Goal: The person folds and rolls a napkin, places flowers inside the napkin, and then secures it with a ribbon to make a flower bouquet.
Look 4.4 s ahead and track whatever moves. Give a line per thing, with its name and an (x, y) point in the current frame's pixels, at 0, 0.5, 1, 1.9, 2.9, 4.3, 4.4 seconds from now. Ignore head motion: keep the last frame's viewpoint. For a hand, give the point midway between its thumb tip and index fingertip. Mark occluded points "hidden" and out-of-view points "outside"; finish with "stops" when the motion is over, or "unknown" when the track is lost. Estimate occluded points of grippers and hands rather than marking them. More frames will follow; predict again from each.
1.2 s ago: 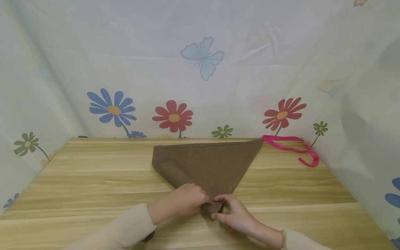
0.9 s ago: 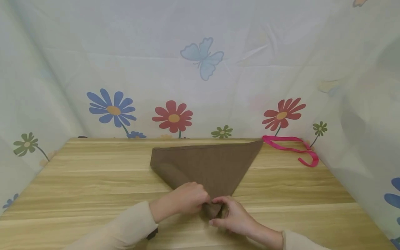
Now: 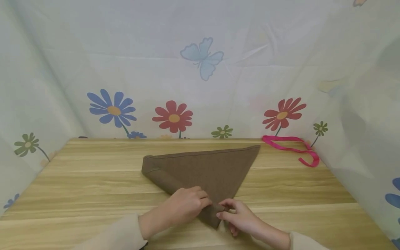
right hand: (212, 208) (214, 206) (214, 204) (212, 206) (213, 207) (216, 199) (216, 200)

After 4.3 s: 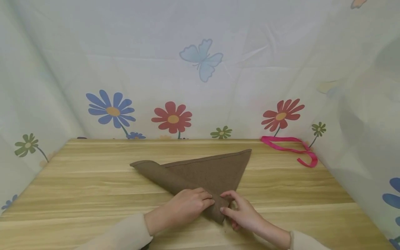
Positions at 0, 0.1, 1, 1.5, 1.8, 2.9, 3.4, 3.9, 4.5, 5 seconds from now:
brown cloth napkin: (195, 180) (195, 180) (194, 179) (187, 181) (185, 180) (187, 183) (188, 183) (183, 184) (178, 190) (180, 191)
right hand: (215, 200) (215, 200) (214, 204) (212, 208) (216, 203) (215, 200) (216, 205) (214, 207) (217, 200) (215, 198)

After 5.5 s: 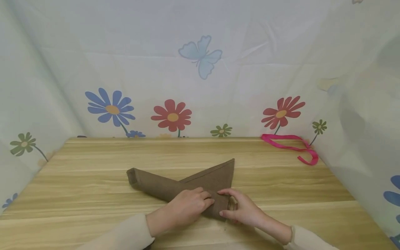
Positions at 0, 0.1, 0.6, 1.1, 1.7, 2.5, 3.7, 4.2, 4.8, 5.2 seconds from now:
brown cloth napkin: (179, 187) (179, 187) (179, 186) (171, 187) (176, 189) (176, 188) (170, 190) (173, 190) stops
left hand: (203, 203) (203, 203) (203, 202) (206, 195) (208, 199) (208, 198) (208, 196) (206, 202) (207, 199) (206, 197)
right hand: (215, 200) (215, 201) (214, 204) (217, 196) (217, 190) (216, 194) (216, 197) (217, 193) stops

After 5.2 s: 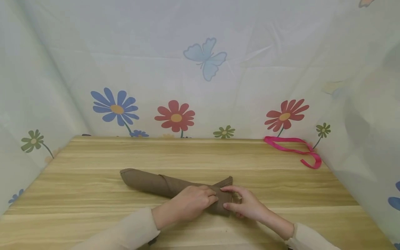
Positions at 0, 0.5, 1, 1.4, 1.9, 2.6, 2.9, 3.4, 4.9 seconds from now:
brown cloth napkin: (176, 188) (172, 189) (167, 190) (174, 194) (175, 193) (176, 190) (175, 190) (176, 189) (188, 190)
left hand: (208, 198) (207, 201) (208, 193) (209, 196) (208, 199) (208, 199) (208, 199) (199, 199) (177, 183)
right hand: (218, 195) (216, 203) (219, 198) (220, 195) (220, 193) (220, 194) (220, 194) (219, 194) (215, 207)

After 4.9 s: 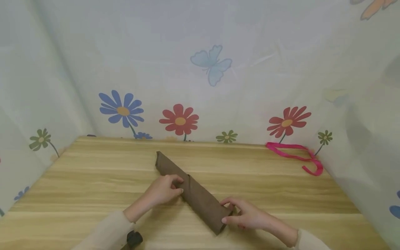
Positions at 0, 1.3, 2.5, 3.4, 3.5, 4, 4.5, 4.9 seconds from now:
pink ribbon: (294, 157) (294, 157) (294, 157) (294, 157) (294, 157) (268, 154) (253, 156) (235, 165)
left hand: (180, 184) (190, 177) (190, 180) stops
right hand: (217, 210) (196, 218) (250, 166) (277, 156) (276, 157) (268, 159) (251, 157) (241, 162)

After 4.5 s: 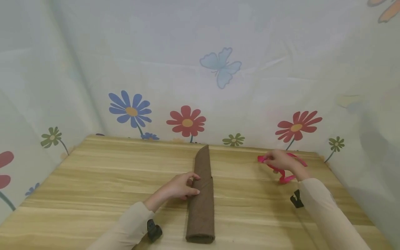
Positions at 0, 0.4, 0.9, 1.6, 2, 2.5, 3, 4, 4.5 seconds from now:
pink ribbon: (267, 160) (257, 168) (242, 176) (258, 161) (269, 144) (249, 145) (222, 143) (214, 141) (215, 148)
left hand: (196, 184) (196, 184) (200, 181) (218, 192) (220, 192) (196, 170) (181, 148) (180, 149) (176, 152)
right hand: (258, 161) (248, 166) (235, 172) (242, 160) (251, 144) (254, 140) (233, 142) (222, 148) (223, 154)

